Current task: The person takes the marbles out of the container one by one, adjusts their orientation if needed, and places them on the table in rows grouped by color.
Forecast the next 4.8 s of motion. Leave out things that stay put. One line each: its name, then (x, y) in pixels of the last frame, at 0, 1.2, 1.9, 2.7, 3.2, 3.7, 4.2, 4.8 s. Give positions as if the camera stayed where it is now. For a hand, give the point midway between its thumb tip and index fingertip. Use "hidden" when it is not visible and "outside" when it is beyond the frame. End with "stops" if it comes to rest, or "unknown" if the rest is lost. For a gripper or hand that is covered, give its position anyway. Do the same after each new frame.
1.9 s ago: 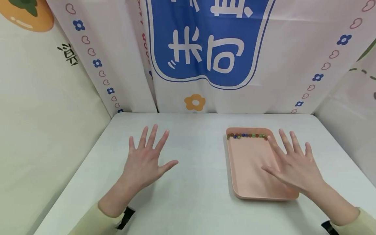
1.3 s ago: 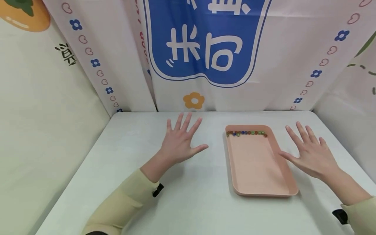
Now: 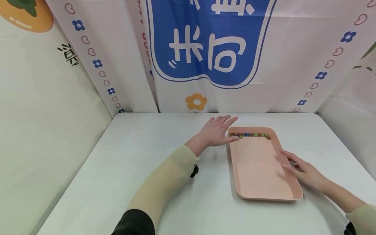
blue marble: (237, 137) (237, 137) (236, 137) (236, 137) (226, 130) (203, 133) (190, 134) (177, 133)
left hand: (233, 128) (234, 136) (231, 139) (231, 138) (222, 132) (200, 134) (186, 135) (173, 134)

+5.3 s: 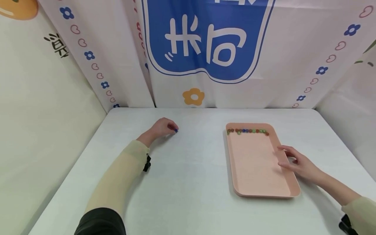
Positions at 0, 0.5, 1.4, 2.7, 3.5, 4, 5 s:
blue marble: (244, 131) (244, 131) (244, 131) (244, 131) (244, 132) (244, 135) (233, 130)
left hand: (172, 131) (171, 132) (196, 126) (240, 131) (240, 134) (240, 135) (230, 132)

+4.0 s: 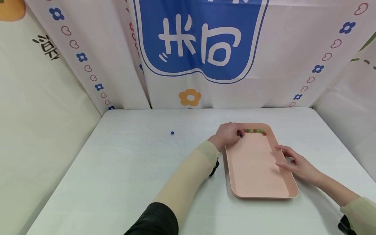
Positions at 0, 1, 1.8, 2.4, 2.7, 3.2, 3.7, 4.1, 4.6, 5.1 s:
blue marble: (241, 135) (230, 130) (203, 133) (180, 126) (179, 129) (179, 133) (179, 133) hidden hidden hidden
left hand: (237, 136) (227, 132) (199, 134) (175, 127) (174, 129) (175, 132) (175, 133) (178, 131) (200, 128) (218, 123)

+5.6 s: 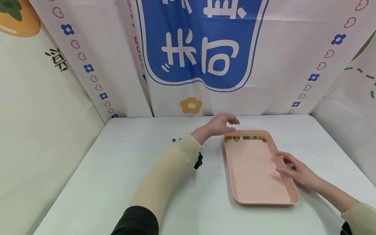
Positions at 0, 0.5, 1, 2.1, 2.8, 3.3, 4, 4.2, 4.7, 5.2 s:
blue marble: (244, 138) (244, 138) (244, 138) (243, 139) (243, 140) (243, 140) (237, 142) (229, 144) (214, 142) (198, 133)
left hand: (232, 127) (244, 138) (241, 139) (241, 140) (239, 141) (240, 142) (233, 143) (226, 145) (210, 143) (195, 134)

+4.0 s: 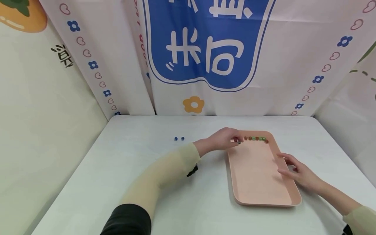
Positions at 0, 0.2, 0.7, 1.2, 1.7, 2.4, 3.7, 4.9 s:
blue marble: (239, 142) (232, 144) (216, 142) (201, 132) (191, 132) (189, 137) hidden (189, 138)
left hand: (235, 143) (228, 145) (212, 143) (197, 133) (186, 132) (185, 137) (201, 133) (233, 138)

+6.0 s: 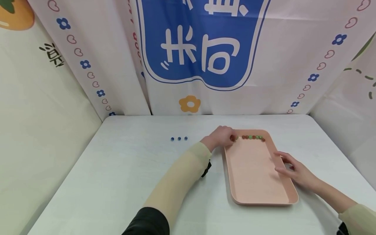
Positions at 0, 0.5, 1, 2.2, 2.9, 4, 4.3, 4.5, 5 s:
red marble: (233, 138) (233, 139) (234, 141) (215, 137) (183, 136) (172, 144) stops
left hand: (228, 142) (227, 142) (230, 143) (210, 137) (179, 135) (167, 144) (167, 145) (167, 145) (174, 138)

